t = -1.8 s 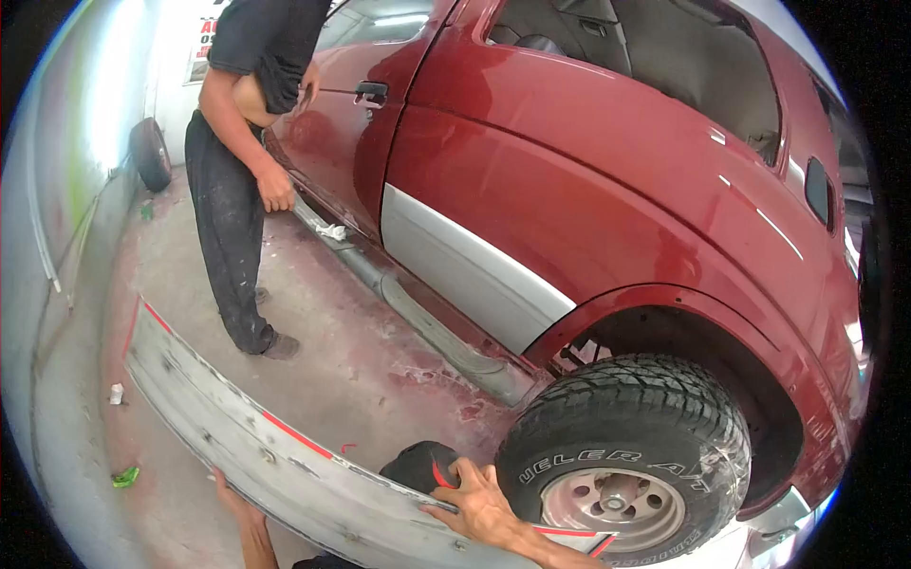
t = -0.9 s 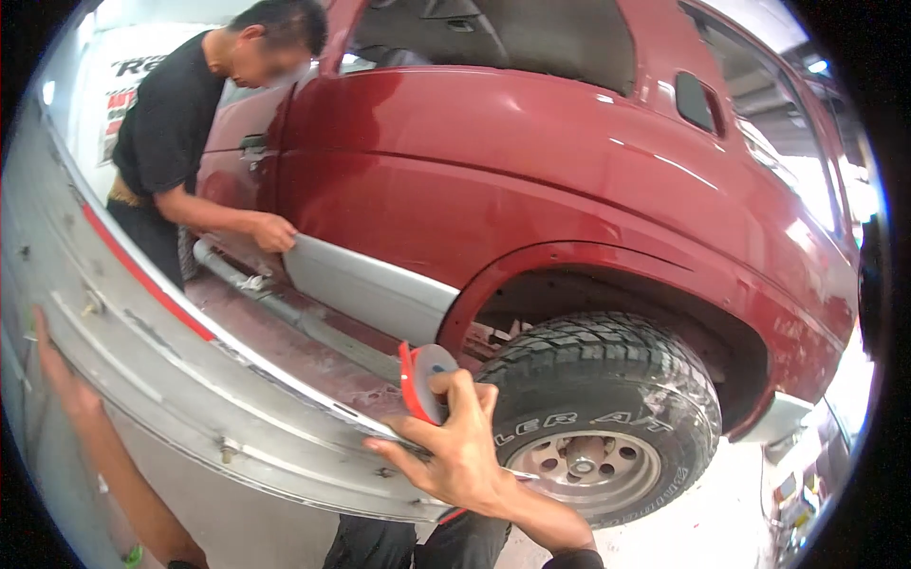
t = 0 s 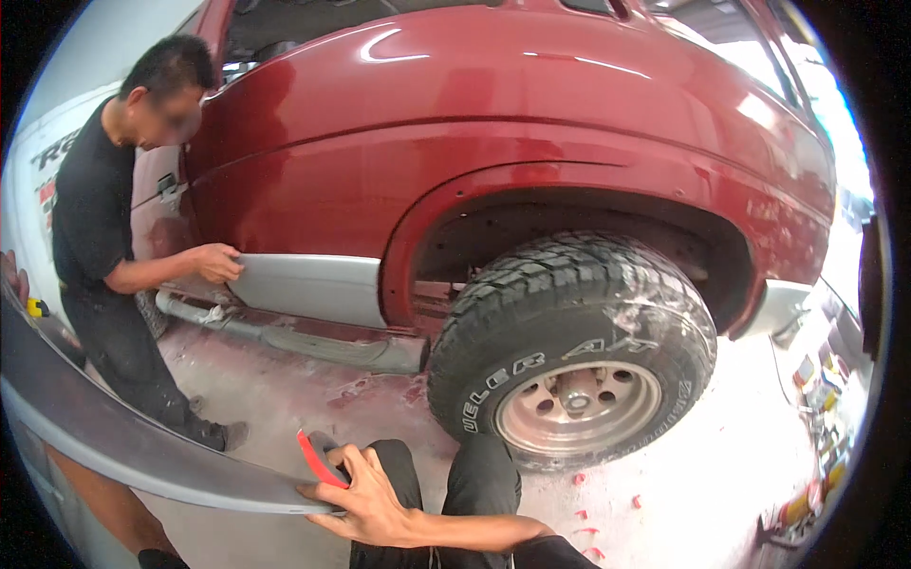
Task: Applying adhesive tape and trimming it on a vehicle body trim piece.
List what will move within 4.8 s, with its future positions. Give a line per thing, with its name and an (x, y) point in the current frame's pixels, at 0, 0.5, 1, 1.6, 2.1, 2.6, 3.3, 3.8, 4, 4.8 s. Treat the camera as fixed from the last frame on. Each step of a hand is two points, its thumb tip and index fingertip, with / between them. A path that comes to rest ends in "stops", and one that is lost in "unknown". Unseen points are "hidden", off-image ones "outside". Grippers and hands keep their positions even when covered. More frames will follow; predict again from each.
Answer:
long silver body trim panel: (121, 441) (125, 242) (608, 407) (488, 519) (442, 523) (378, 519) stops
roll of red adhesive tape: (326, 459) (351, 449) hidden hidden hidden (525, 489) (431, 421) (401, 431) (395, 433) (335, 444)
yellow utility knife: (36, 307) (171, 162) (508, 346) (557, 477) (558, 489) (508, 440) (406, 429) (358, 437) (355, 442) (279, 459)
left hand: (53, 176)/(74, 159) (173, 108)/(197, 95) (540, 350)/(511, 356) (559, 484)/(554, 476) (558, 499)/(547, 492) (518, 444)/(512, 442) (421, 419)/(426, 414) (378, 427)/(380, 423) (377, 435)/(378, 433) (300, 446)/(298, 448)
right hand: (307, 519)/(296, 490) (314, 521)/(311, 473) (478, 534)/(475, 514) outside outside (530, 488)/(525, 477) (436, 436)/(429, 406) (408, 450)/(399, 423) (402, 454)/(393, 426) (337, 460)/(320, 443)

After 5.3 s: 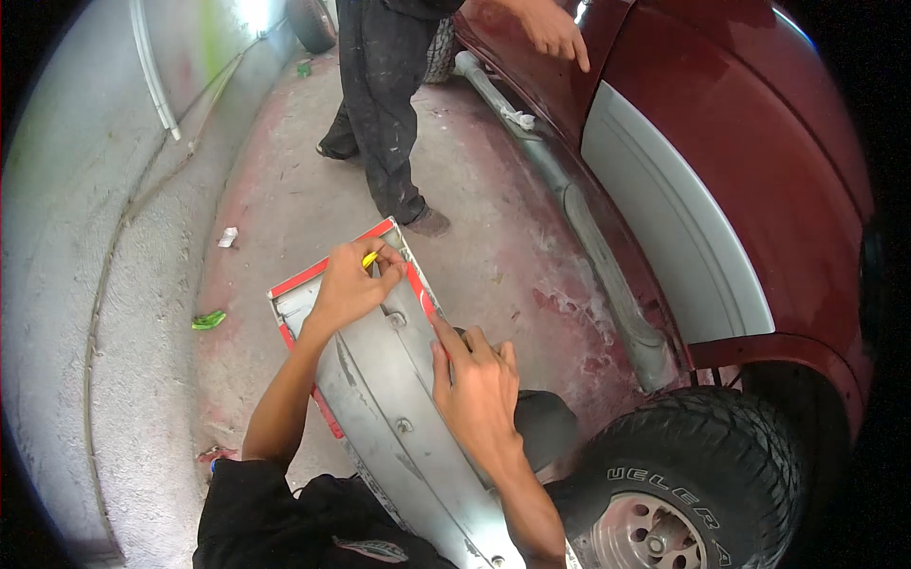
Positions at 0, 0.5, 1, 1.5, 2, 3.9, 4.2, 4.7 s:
roll of red adhesive tape: (458, 346) (458, 332) (465, 331) (463, 331) (460, 331) (470, 407) stops
left hand: (397, 268)/(396, 268) (396, 255)/(392, 255) (397, 256)/(391, 252) (414, 280)/(392, 255) (404, 252)/(395, 251) (413, 282)/(386, 252) unknown
right hand: (437, 354)/(440, 319) (440, 337)/(435, 306) (445, 338)/(440, 304) (442, 337)/(437, 304) (436, 338)/(432, 305) (462, 430)/(462, 376) stops

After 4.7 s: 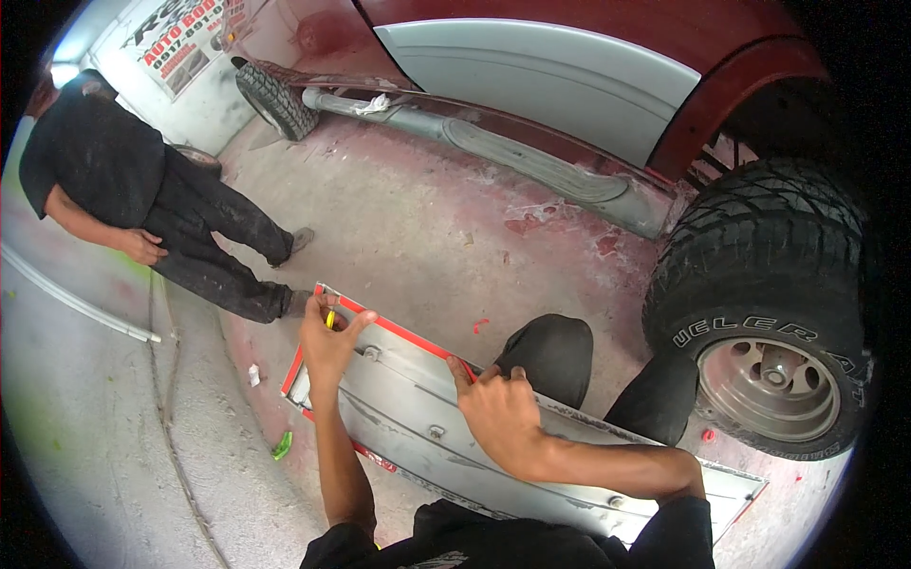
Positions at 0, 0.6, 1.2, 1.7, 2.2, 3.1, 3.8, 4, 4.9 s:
yellow utility knife: (330, 319) (378, 325) (365, 313) (384, 340) (429, 367) (423, 360) (422, 346) (428, 343) (354, 307)
left hand: (373, 315)/(338, 306) (428, 338)/(366, 306) (414, 329)/(345, 284) (391, 336)/(381, 318) (431, 374)/(429, 339) (435, 362)/(436, 347) (430, 343)/(427, 335) (439, 344)/(434, 339) (370, 305)/(364, 301)
right hand: (486, 396)/(458, 357) (482, 390)/(459, 351) (479, 386)/(454, 355) (485, 383)/(464, 351) (484, 377)/(459, 348) (482, 372)/(481, 370) (484, 369)/(472, 353) (487, 373)/(464, 346) (491, 375)/(467, 343)

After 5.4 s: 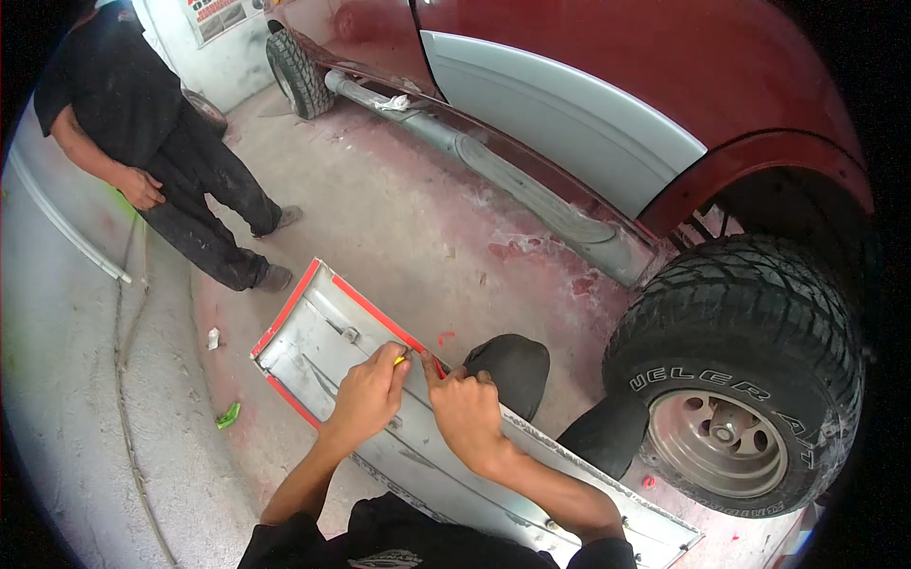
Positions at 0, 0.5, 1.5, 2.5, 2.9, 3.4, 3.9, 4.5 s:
roll of red adhesive tape: (446, 373) (441, 373) (437, 377) (437, 375) (442, 376) (442, 372) (444, 377) (476, 402)
left hand: (407, 371)/(401, 361) (398, 377)/(402, 349) (401, 375)/(411, 353) (399, 377)/(410, 353) (405, 382)/(416, 356) (402, 388)/(415, 353) (397, 372)/(395, 345) (427, 351)/(409, 335)
right hand: (451, 389)/(429, 352) (443, 392)/(426, 352) (439, 395)/(426, 355) (436, 395)/(428, 356) (441, 395)/(432, 356) (446, 392)/(428, 355) (448, 396)/(429, 357) (476, 425)/(455, 385)

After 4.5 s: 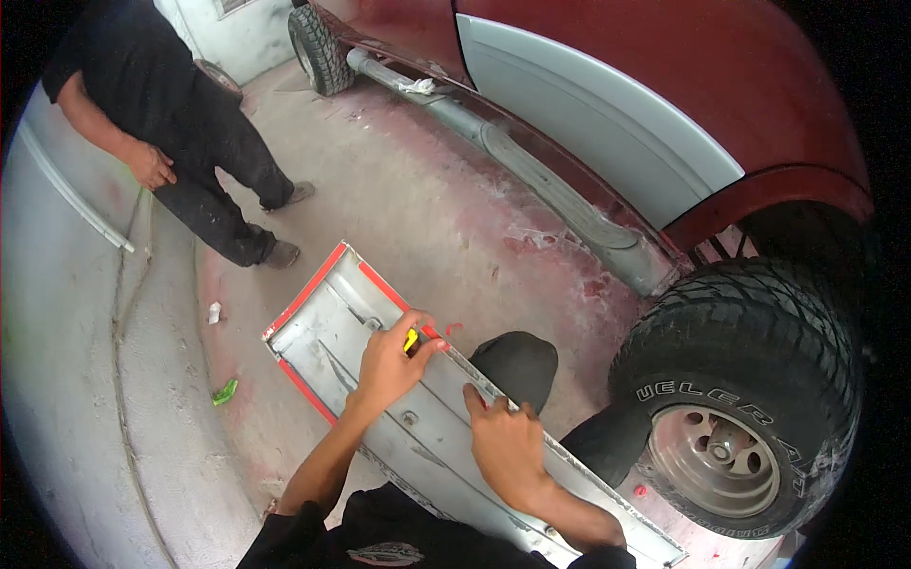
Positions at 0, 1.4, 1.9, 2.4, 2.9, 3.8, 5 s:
roll of red adhesive tape: (491, 400) (581, 426) (557, 425) (560, 421) (561, 425) (488, 396) hidden
yellow utility knife: (410, 339) (445, 358) (504, 391) (487, 381) (478, 388) (416, 357) (406, 352)
left hand: (445, 344)/(428, 325) (471, 355)/(470, 344) (534, 405)/(538, 390) (521, 392)/(519, 388) (509, 396)/(509, 391) (431, 352)/(422, 351) (426, 347)/(420, 343)
right hand: (488, 422)/(472, 381) (582, 426)/(586, 415) (544, 429)/(551, 412) (544, 423)/(550, 409) (536, 426)/(545, 412) (484, 403)/(484, 387) (483, 394)/(477, 372)

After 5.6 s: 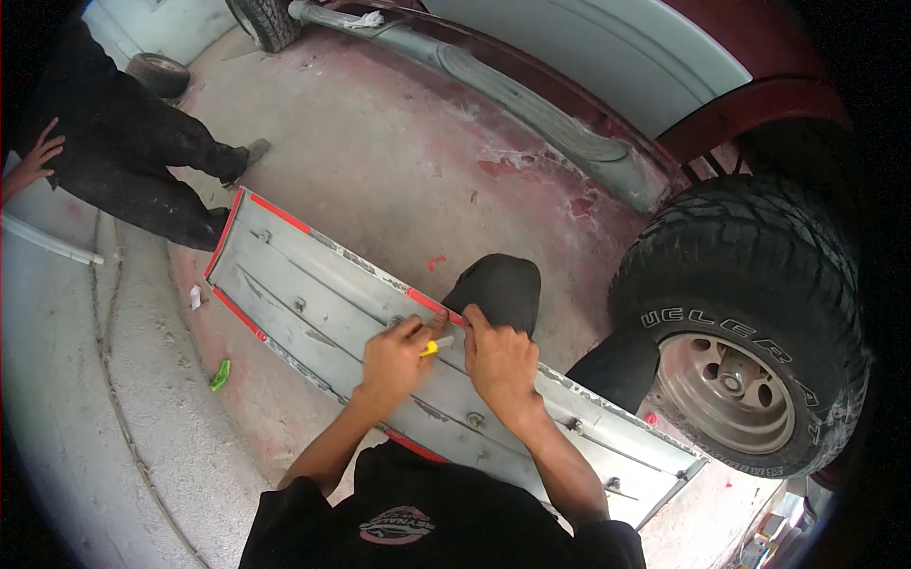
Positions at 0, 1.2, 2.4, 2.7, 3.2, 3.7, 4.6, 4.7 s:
yellow utility knife: (431, 347) (378, 311) (425, 341) (427, 343) (421, 339) (445, 327) (422, 339) (425, 343)
left hand: (423, 348)/(438, 318) (392, 314)/(394, 297) (427, 342)/(442, 317) (429, 344)/(441, 319) (424, 344)/(435, 318) (438, 344)/(452, 311) (427, 344)/(441, 314) (429, 344)/(442, 314)
right hand: (471, 331)/(472, 324) (466, 332)/(470, 326) (515, 372)/(513, 357) (515, 370)/(513, 358) (522, 359)/(514, 350) (532, 367)/(521, 351) (532, 380)/(502, 351) (532, 387)/(503, 353)

